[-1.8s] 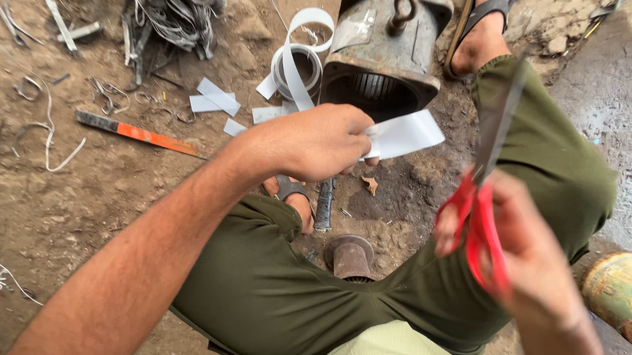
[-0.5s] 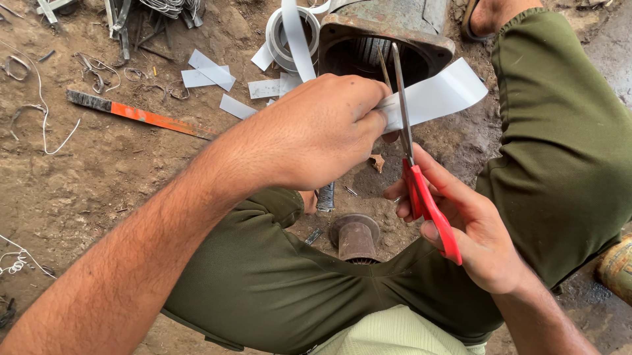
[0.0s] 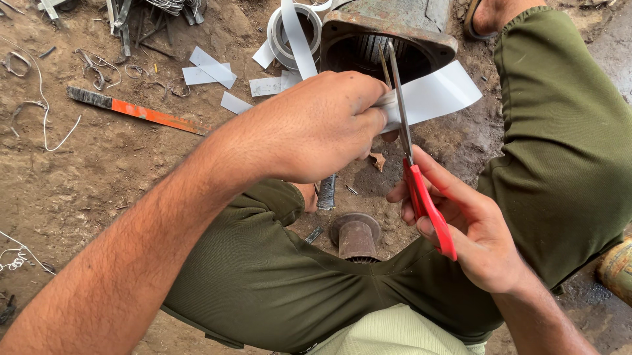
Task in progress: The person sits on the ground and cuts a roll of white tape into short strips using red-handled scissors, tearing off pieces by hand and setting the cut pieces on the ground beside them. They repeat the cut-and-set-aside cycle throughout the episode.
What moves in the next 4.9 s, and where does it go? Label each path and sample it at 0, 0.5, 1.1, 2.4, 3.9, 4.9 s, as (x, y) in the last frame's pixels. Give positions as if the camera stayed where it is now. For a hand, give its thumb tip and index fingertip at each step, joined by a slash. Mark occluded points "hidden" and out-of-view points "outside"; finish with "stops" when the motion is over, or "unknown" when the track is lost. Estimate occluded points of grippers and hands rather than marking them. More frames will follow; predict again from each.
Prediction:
red-handled scissors: (411, 166) (409, 167) (415, 167) (435, 158) (418, 136) outside
long white tape strip: (299, 47) (298, 51) (291, 52) (366, 168) (307, 71) outside
short smudged tape piece: (388, 110) (384, 113) (383, 113) (302, 75) (327, 151) outside
short white tape piece: hidden hidden hidden (265, 119) (295, 114) (295, 114)
left hand: (378, 115)/(364, 130) (384, 116)/(373, 139) (379, 128)/(383, 152) (309, 78)/(315, 73) (361, 147)/(362, 151) outside
right hand: (421, 225)/(415, 152) (422, 223)/(415, 157) (427, 222)/(422, 159) (435, 216)/(440, 148) (421, 190)/(420, 137) (509, 107)/(478, 106)

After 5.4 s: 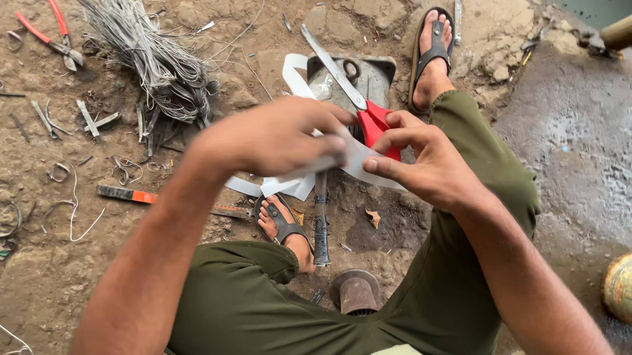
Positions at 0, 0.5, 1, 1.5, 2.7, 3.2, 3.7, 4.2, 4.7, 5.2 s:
red-handled scissors: (363, 106) (515, 34) (458, 48) (452, 58) hidden hidden hidden (380, 135) (356, 154) (375, 97)
long white tape strip: (355, 158) (394, 82) (451, 94) (426, 133) (347, 153) (345, 153) (347, 153) (343, 151) (301, 87) (295, 75)
short smudged tape piece: (321, 163) (292, 120) (382, 132) (385, 144) (441, 225) (441, 227) (441, 229) (437, 228) (407, 143) (377, 140)
left hand: (338, 146)/(335, 154) (315, 91)/(322, 108) (393, 129)/(398, 139) (374, 152)/(369, 153) (447, 213)/(422, 232) (449, 215)/(421, 234) (449, 217)/(423, 234) (444, 220)/(410, 240) (400, 143)/(418, 117) (361, 130)/(359, 122)
right hand: (368, 170)/(375, 165) (499, 70)/(467, 71) (511, 74)/(442, 75) (479, 88)/(435, 105) unknown

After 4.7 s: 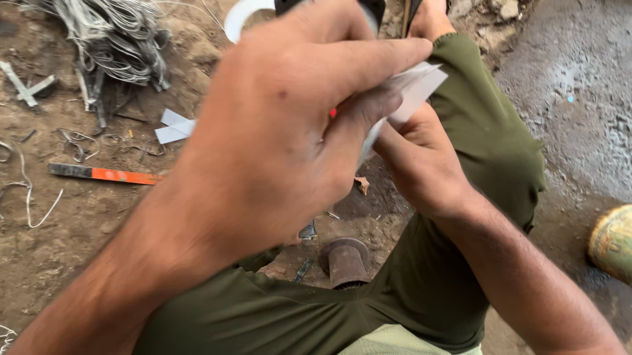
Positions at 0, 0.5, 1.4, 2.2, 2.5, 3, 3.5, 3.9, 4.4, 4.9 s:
red-handled scissors: (333, 113) (356, 32) outside (368, 33) (366, 40) (364, 38) (363, 38) (359, 34) (377, 24) (382, 17)
long white tape strip: (242, 15) outside (325, 146) (317, 120) (314, 123) (311, 123) (311, 123) (296, 100) (294, 89) (294, 86)
short smudged tape piece: (400, 99) (358, 94) (356, 92) (344, 76) (343, 77) (339, 79) (338, 79) (318, 61) (311, 42) (312, 37)
left hand: (389, 98)/(417, 54) (334, 80)/(330, 68) (368, 45)/(348, 43) (349, 46)/(342, 24) (346, 48)/(333, 15) (343, 56)/(328, 6) (340, 58)/(326, 13) (312, 26)/outside (302, 4)/outside outside
right hand: (367, 116)/(339, 109) (346, 131)/(341, 84) (372, 103)/(353, 96) (355, 109)/(352, 112) (360, 110)/(348, 113) (354, 115)/(350, 118) (353, 117)/(349, 116) (359, 112)/(354, 112) (366, 100)/(366, 100) (372, 94)/(374, 92)

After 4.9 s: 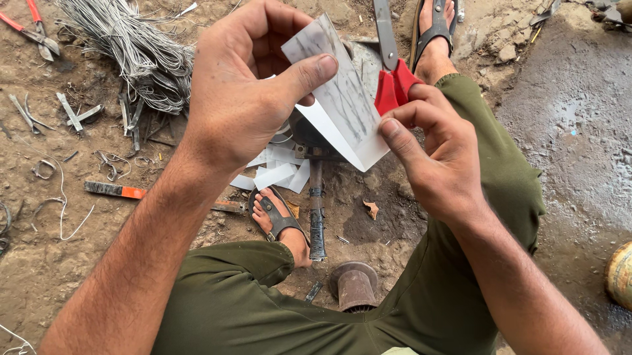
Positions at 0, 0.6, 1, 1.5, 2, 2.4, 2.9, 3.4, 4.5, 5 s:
red-handled scissors: (392, 69) (348, 104) (344, 111) (327, 131) (326, 134) (334, 124) (403, 214) (372, 185) (375, 186) (378, 186)
long white tape strip: (318, 123) (333, 121) (279, 66) (313, 103) (316, 105) (312, 100) (333, 93) (332, 91) (329, 92) (324, 90)
short smudged tape piece: (336, 87) (328, 153) (343, 165) (341, 179) (349, 182) (352, 177) (338, 131) (341, 134) (345, 140) (346, 139)
left hand: (333, 58)/(321, 38) (328, 154)/(307, 126) (347, 186)/(324, 128) (327, 193)/(314, 180) (328, 184)/(318, 185) (333, 180)/(320, 182) (322, 137)/(324, 138) (326, 142)/(327, 152) (327, 152)/(335, 159) (330, 148)/(346, 155)
right hand: (384, 130)/(385, 128) (361, 157)/(367, 143) (359, 162)/(366, 150) (350, 175)/(355, 164) (351, 177)/(354, 166) (357, 166)/(355, 152) (420, 276)/(402, 194) (388, 231)/(379, 179) (387, 233)/(379, 180) (390, 234)/(384, 181)

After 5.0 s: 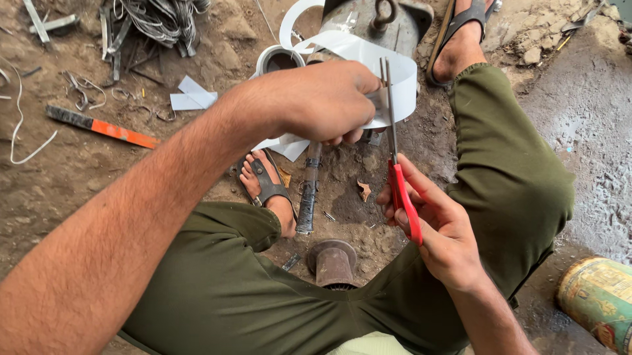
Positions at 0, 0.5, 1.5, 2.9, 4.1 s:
red-handled scissors: (395, 166) (401, 164) (416, 156) (407, 139) (437, 9)
long white tape strip: (355, 47) (350, 43) (360, 44) (317, 34) (349, 112)
short smudged tape piece: (377, 106) (383, 106) (277, 85) hidden (397, 48)
left hand: (358, 113)/(371, 126) (365, 112)/(368, 128) (280, 86)/(273, 87) (389, 71)/(387, 65) (398, 35)/(395, 41)
right hand: (400, 217)/(401, 161) (404, 216)/(407, 159) (409, 206)/(421, 151) (391, 184)/(412, 141) (400, 84)/(403, 81)

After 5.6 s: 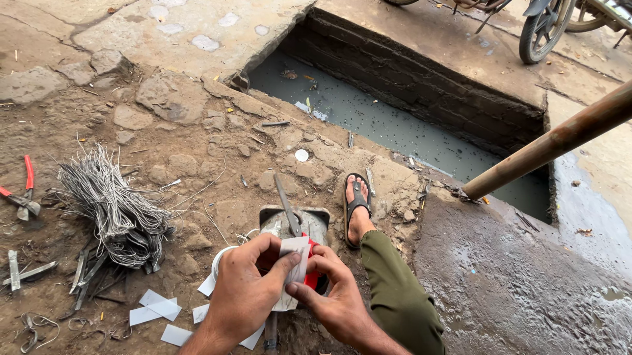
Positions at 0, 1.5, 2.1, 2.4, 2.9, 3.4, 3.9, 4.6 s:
long white tape strip: (281, 304) (272, 301) stops
left hand: (294, 256)/(290, 260) (287, 251)/(288, 244) (288, 253)/(286, 246) stops

